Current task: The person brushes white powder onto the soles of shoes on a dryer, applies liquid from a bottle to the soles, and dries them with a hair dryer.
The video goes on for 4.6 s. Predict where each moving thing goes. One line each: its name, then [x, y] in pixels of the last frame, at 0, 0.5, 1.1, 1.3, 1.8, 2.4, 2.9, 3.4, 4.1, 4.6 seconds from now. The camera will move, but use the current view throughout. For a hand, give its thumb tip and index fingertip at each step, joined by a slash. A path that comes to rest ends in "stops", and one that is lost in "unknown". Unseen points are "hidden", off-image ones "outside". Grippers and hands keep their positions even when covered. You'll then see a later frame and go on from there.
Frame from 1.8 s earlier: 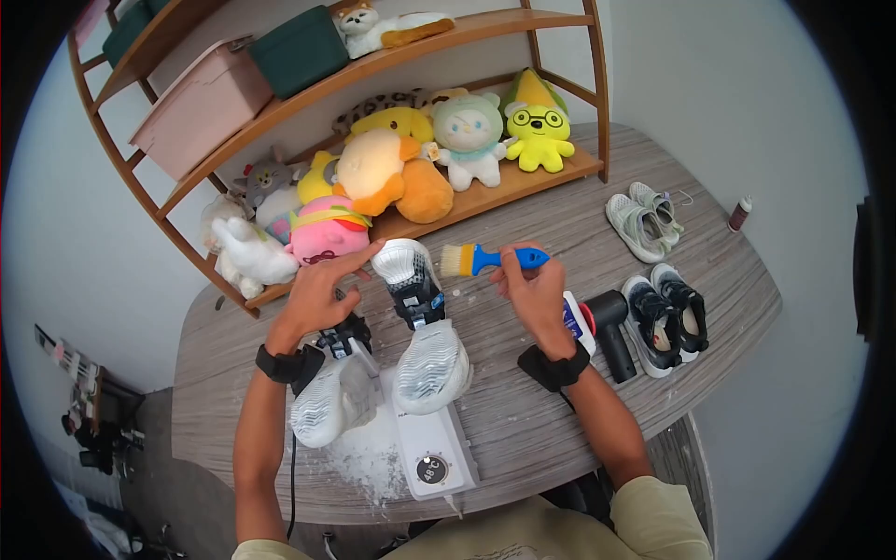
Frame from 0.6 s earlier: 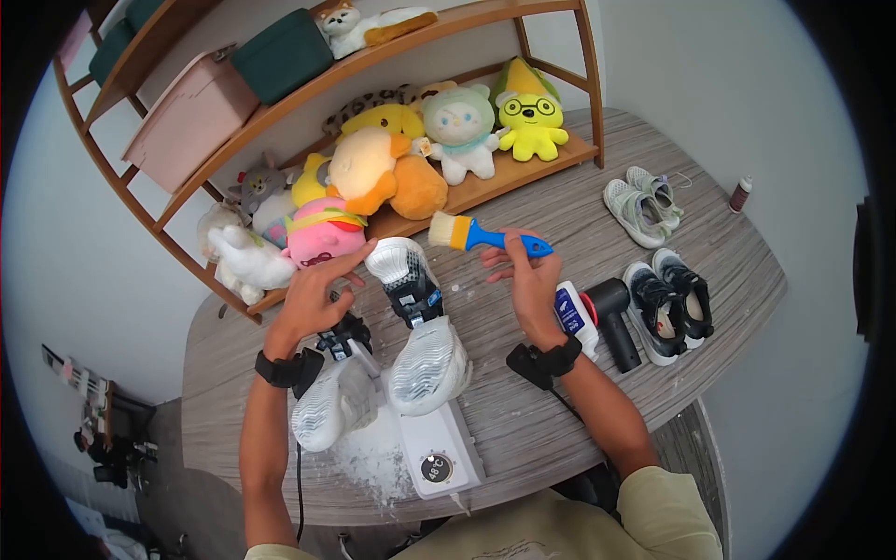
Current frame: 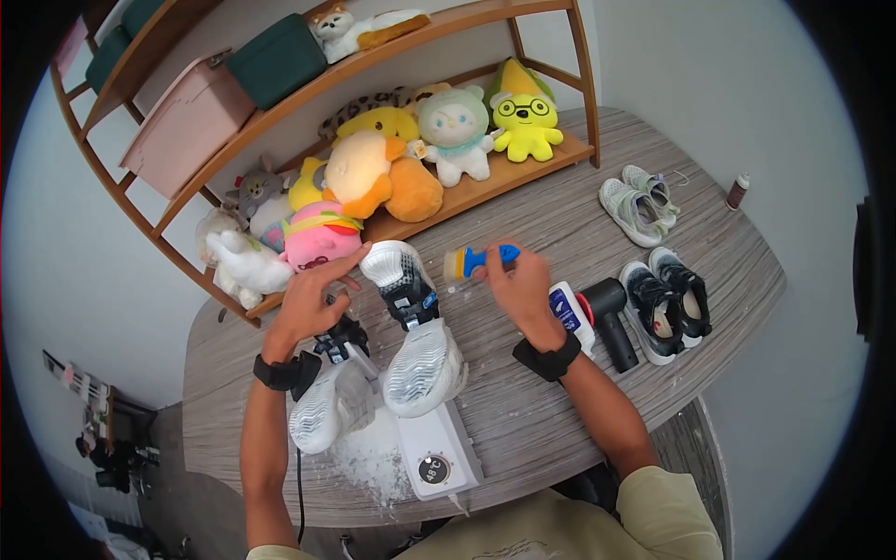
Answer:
blue-handled paintbrush: [479, 259] [464, 269] [471, 236] [467, 263] [470, 242] [477, 232] [432, 270] [417, 269] [421, 271] [409, 284]
right hand: [489, 249]/[486, 255] [476, 256]/[470, 263] [502, 229]/[487, 232] [486, 247]/[477, 252] [501, 229]/[484, 235] [511, 224]/[492, 228] [463, 277]/[449, 259] [450, 289]/[436, 264] [453, 290]/[440, 269] [442, 305]/[427, 281]

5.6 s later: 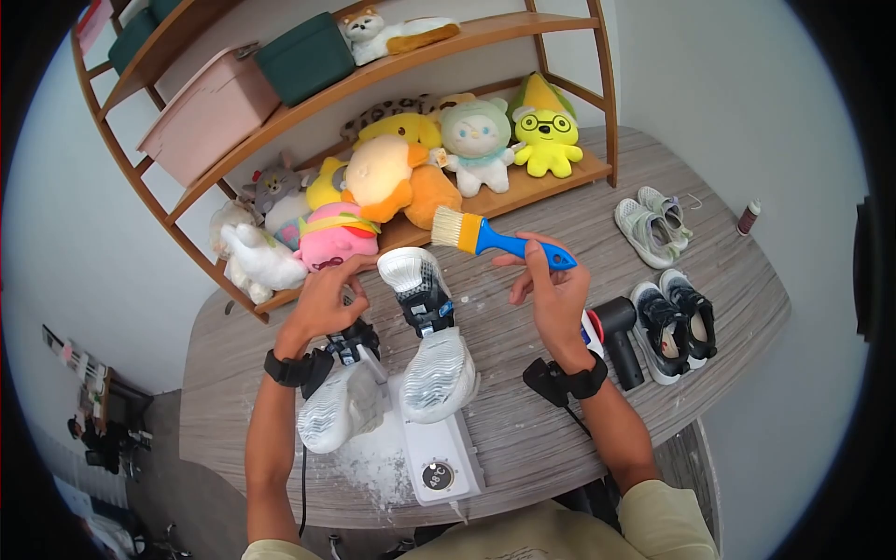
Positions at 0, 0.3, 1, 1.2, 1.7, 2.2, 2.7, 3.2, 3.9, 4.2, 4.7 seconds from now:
blue-handled paintbrush: [500, 242] [493, 260] [502, 254] [486, 278] [487, 279] [489, 264] [496, 283] [485, 262] [496, 255] [491, 252] [354, 324]
left hand: [356, 300]/[377, 259] [357, 298]/[377, 260] [357, 298]/[377, 259] [357, 299]/[377, 260] [356, 300]/[376, 262] [354, 300]/[373, 261] [353, 300]/[370, 264] [355, 300]/[374, 261] [353, 303]/[375, 260] [348, 300]/[367, 257] [298, 341]/[289, 298]
right hand: [529, 245]/[514, 237] [514, 255]/[504, 252] [524, 246]/[512, 250] [496, 269]/[490, 273] [497, 268]/[494, 270] [508, 254]/[494, 258] [496, 276]/[501, 281] [508, 254]/[492, 256] [516, 246]/[503, 246] [530, 246]/[516, 241] [380, 329]/[362, 314]

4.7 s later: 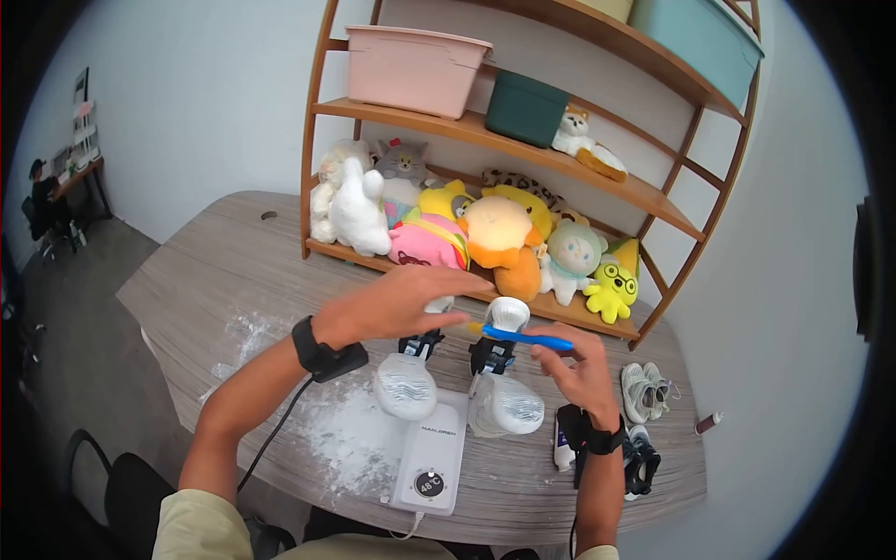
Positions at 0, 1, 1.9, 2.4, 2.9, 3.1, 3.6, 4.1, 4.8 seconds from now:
blue-handled paintbrush: [514, 336] [391, 289] [386, 276] [396, 289] [403, 296] [382, 277] [374, 269] [363, 261] [355, 283]
left hand: [462, 319]/[487, 287] [389, 301]/[395, 279] [393, 282]/[393, 269] [395, 292]/[395, 276] [405, 301]/[404, 289] [388, 282]/[385, 272] [381, 276]/[376, 262] [368, 266]/[361, 254] [356, 278]/[347, 278]
right hand: [533, 351]/[527, 333] [481, 292]/[466, 265] [470, 294]/[452, 275] stops

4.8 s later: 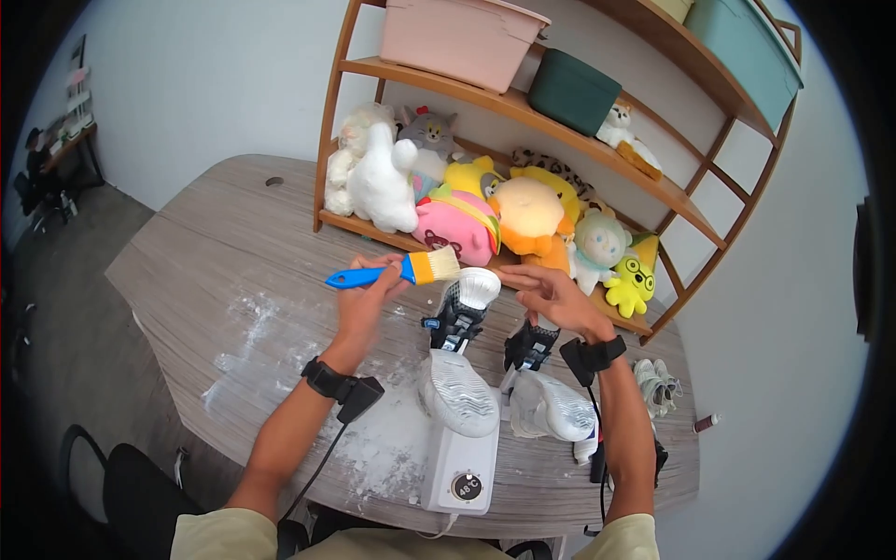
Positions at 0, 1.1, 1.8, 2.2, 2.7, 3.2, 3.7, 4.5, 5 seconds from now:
blue-handled paintbrush: [395, 273] [394, 301] [392, 299] [382, 283] [396, 307] [391, 299] [383, 293] [385, 293] [377, 295]
left hand: [397, 267]/[385, 266] [398, 295]/[388, 294] [398, 294]/[389, 292] [386, 280]/[377, 278] [404, 302]/[396, 300] [393, 294]/[388, 294] [389, 291]/[379, 284] [389, 288]/[388, 276] [387, 288]/[384, 267]

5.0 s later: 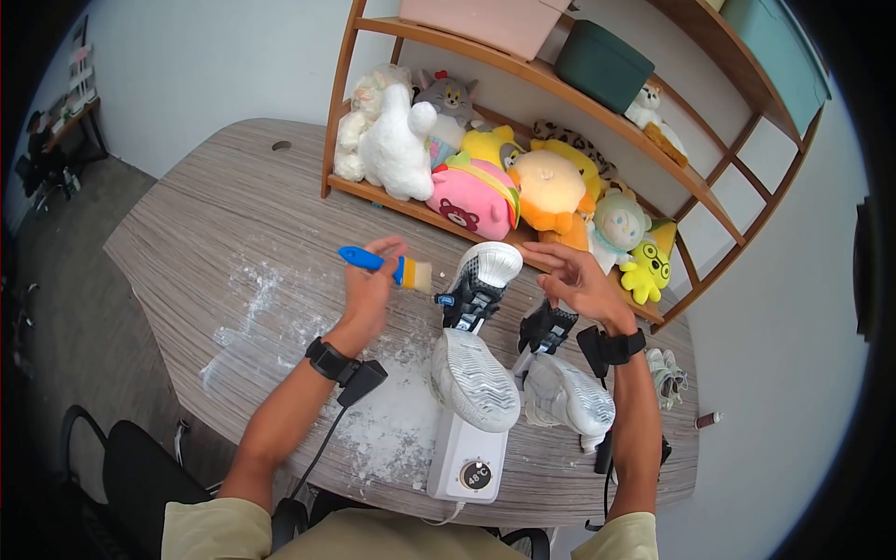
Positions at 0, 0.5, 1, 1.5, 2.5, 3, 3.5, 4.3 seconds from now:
blue-handled paintbrush: [389, 267] [401, 283] [398, 271] [389, 264] stops
left hand: [400, 260]/[397, 237] [410, 276]/[410, 255] [406, 262]/[406, 242] [396, 256]/[394, 236] [398, 263]/[396, 243] stops

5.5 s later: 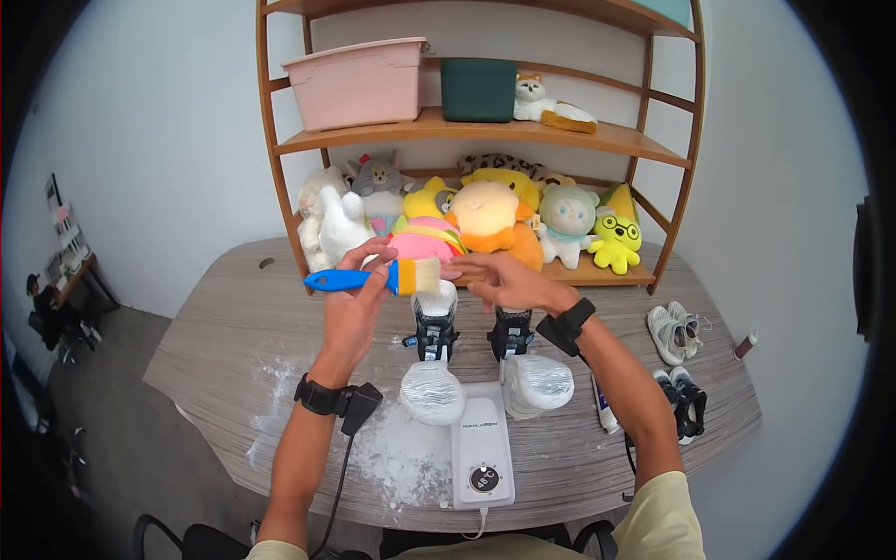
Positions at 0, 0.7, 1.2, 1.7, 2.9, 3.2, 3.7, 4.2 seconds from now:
blue-handled paintbrush: [375, 279] [489, 297] [610, 266] [566, 312] [588, 295] [565, 325] [584, 300] [599, 294]
left hand: [386, 270]/[382, 245] [500, 318]/[502, 256] [456, 287]/[471, 264] [470, 300]/[509, 279] [488, 300]/[516, 279] stops
right hand: [472, 289]/[451, 265] [494, 324]/[495, 296] [603, 268]/[599, 265] [568, 315]/[568, 307] [596, 291]/[589, 300] [571, 317]/[572, 327] [589, 297]/[583, 305] [603, 291]/[595, 302]

